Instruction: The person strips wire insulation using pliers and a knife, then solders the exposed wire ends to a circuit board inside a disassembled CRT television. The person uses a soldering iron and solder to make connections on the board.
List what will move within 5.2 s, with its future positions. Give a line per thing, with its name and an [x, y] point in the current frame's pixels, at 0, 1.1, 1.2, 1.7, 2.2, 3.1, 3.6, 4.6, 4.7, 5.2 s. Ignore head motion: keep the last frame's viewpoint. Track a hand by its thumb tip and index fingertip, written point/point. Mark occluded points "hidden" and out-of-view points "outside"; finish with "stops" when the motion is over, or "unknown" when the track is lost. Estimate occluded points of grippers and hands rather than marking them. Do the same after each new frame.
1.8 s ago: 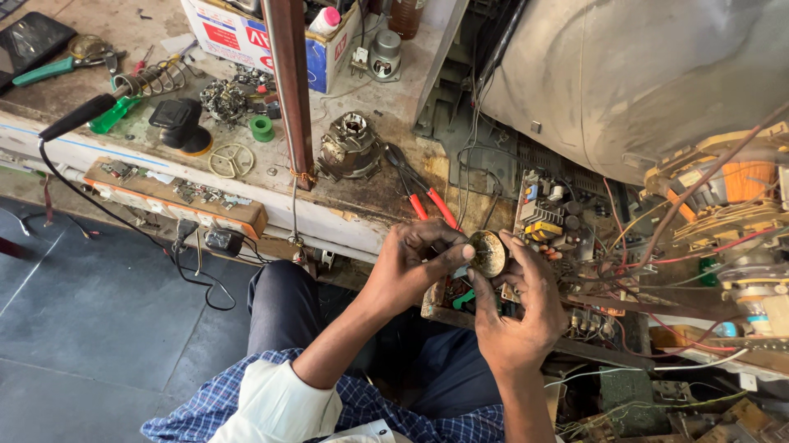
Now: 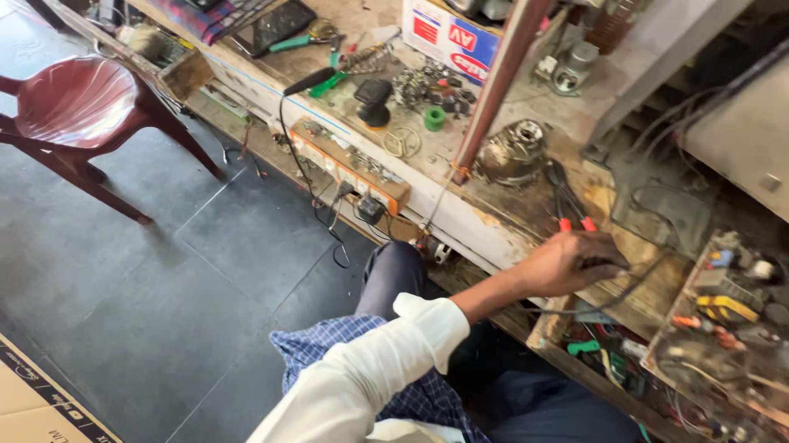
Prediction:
black-handled soldering iron: [328, 74] [305, 50] [341, 72] outside outside outside outside outside outside [704, 361]
pair of thin dark wires: hidden hidden hidden hidden [655, 188] [642, 176] [670, 195] [631, 189] [626, 189] [626, 197]
left hand: [620, 275]/[625, 264] [613, 265]/[623, 257] [621, 272]/[627, 264] [625, 271]/[630, 266] [618, 261]/[615, 255] [617, 257]/[613, 253] [626, 257]/[627, 252] [611, 264]/[606, 263] stops
right hand: [715, 363]/[744, 366] [313, 71]/[314, 30] [339, 103]/[350, 62] outside outside outside outside outside outside [750, 401]/[748, 385]

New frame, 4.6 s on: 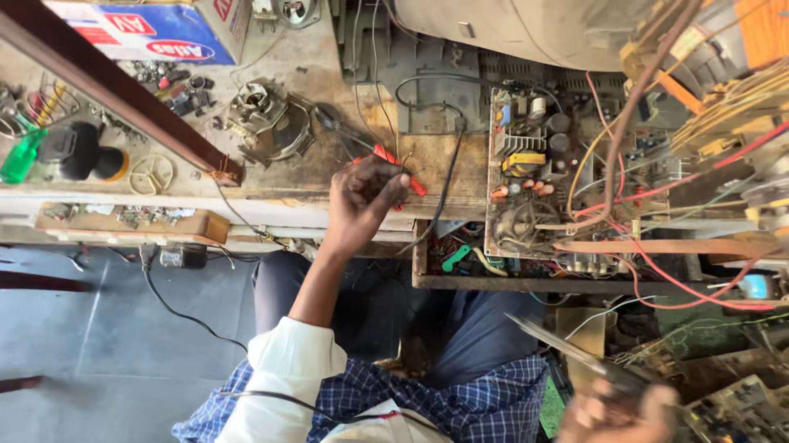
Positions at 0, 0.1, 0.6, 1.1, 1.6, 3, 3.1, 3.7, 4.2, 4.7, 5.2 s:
black-handled soldering iron: [598, 365] [555, 341] [490, 226] [489, 221] [490, 221] [487, 221] [487, 221] [491, 223] [492, 219] [477, 214] [475, 214]
pair of thin dark wires: [376, 98] [372, 101] [375, 108] [368, 118] [368, 122] [374, 129] stops
right hand: [661, 395]/[612, 383] [613, 367]/[571, 361] [522, 248]/[528, 228] [519, 244]/[523, 225] [517, 243]/[523, 226] [513, 245]/[521, 225] [512, 244]/[519, 224] [515, 244]/[524, 224] [524, 246]/[527, 227] [498, 238]/[511, 214] [495, 236]/[507, 210]

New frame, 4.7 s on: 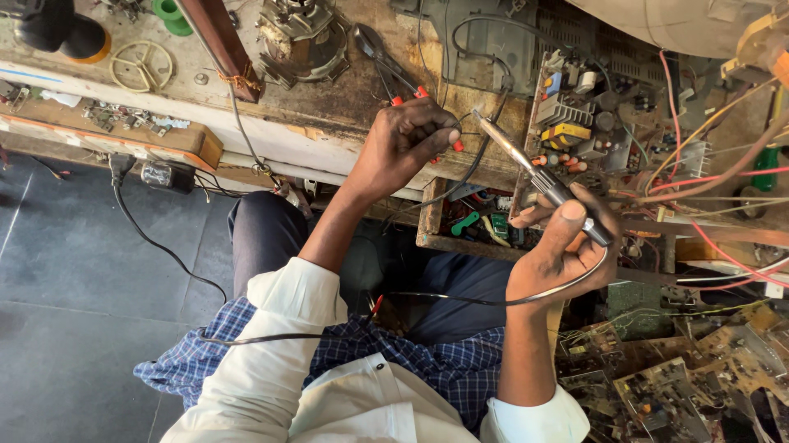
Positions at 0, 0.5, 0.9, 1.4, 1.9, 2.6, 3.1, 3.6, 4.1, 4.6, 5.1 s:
small round flux tin: hidden hidden hidden hidden hidden outside [750, 216] [645, 200] [498, 177] [468, 167] [468, 171]
black-handled soldering iron: [547, 183] [544, 182] [545, 181] [552, 182] [575, 209] outside outside [732, 214] [616, 121] [573, 121] [567, 124]
pair of thin dark wires: [439, 68] [440, 72] [442, 72] [443, 68] [453, 46] [469, 10] [466, 20] [462, 31] [437, 50] [413, 64] [414, 69]
left hand: [455, 135]/[453, 136] [456, 135]/[455, 130] [458, 135]/[455, 131] [458, 135]/[455, 135] [458, 141]/[455, 137] [458, 126]/[458, 120] [477, 147]/[476, 139] [473, 147]/[470, 151] [442, 163]/[441, 167] [440, 158]/[436, 161] [441, 163]/[441, 166]
right hand: [574, 211]/[581, 189] [570, 208]/[576, 185] [571, 211]/[575, 187] [580, 210]/[583, 186] [615, 243]/[606, 223] outside [750, 204]/outside [770, 361]/outside [476, 190]/[556, 149] [455, 184]/[506, 142] [457, 189]/[504, 147]

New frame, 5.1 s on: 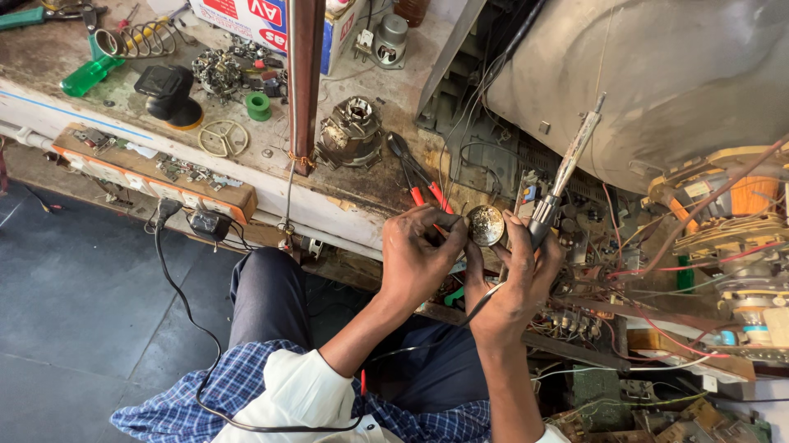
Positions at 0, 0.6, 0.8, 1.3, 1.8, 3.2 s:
small round flux tin: [485, 226] [487, 225] [488, 226] [487, 226] [483, 227] [704, 360]
pair of thin dark wires: [449, 158] [450, 155] [452, 155] [460, 158] [458, 156] [568, 121]
left hand: [461, 221]/[459, 224] [462, 221]/[457, 223] [464, 220]/[458, 225] [464, 226]/[460, 237] [467, 225]/[460, 234] [615, 205]/[625, 199]
right hand: [468, 242]/[510, 213] [469, 244]/[514, 215] [469, 243]/[514, 217] [471, 245]/[514, 216] [470, 247]/[505, 222] [683, 354]/[744, 380]

